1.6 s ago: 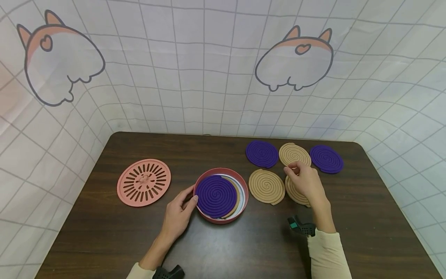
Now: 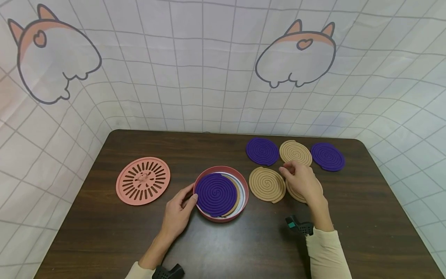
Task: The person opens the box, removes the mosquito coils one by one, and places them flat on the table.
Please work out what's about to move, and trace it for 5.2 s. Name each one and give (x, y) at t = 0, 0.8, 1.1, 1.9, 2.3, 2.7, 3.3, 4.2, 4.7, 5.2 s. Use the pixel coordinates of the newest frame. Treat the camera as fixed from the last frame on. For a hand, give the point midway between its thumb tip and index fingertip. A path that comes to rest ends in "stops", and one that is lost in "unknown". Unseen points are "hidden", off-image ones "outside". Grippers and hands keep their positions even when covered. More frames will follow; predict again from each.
right hand: (279, 166) (277, 164) (274, 164) (269, 166) (268, 167) (265, 169) (264, 169) (261, 170) (255, 175) (255, 171)

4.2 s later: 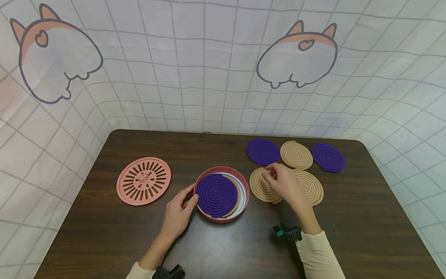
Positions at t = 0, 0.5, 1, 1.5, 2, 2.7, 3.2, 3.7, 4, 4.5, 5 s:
right hand: (262, 171) (256, 175) (256, 171) (253, 169) (245, 173) (236, 180) (233, 182) (232, 185) stops

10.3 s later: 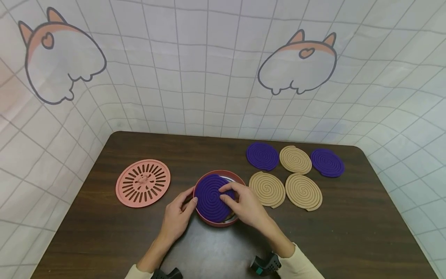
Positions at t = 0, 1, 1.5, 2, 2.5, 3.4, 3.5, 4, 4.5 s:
purple mosquito coil: (215, 198) (217, 197) (218, 197) (218, 197) (226, 189) (242, 177) (245, 175) (262, 170) (289, 172)
right hand: (219, 193) (223, 191) (223, 191) (224, 191) (233, 184) (249, 172) (252, 171) (269, 168) (296, 170)

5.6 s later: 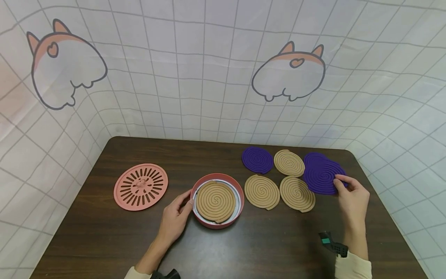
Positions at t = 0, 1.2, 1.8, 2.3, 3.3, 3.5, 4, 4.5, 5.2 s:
purple mosquito coil: (325, 177) (335, 191) (334, 194) stops
right hand: (329, 176) (340, 190) (339, 195) (341, 194) (342, 191) (341, 189) (337, 184) (325, 182) (314, 181)

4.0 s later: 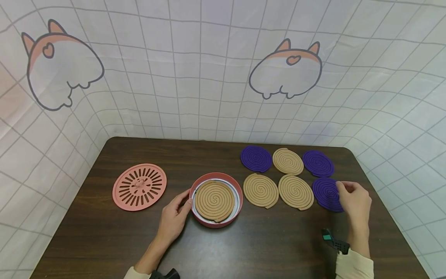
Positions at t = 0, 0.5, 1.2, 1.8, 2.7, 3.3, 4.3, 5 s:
right hand: (335, 182) (323, 180) (313, 180) (309, 174) (293, 173) (276, 174) (252, 174) (244, 178)

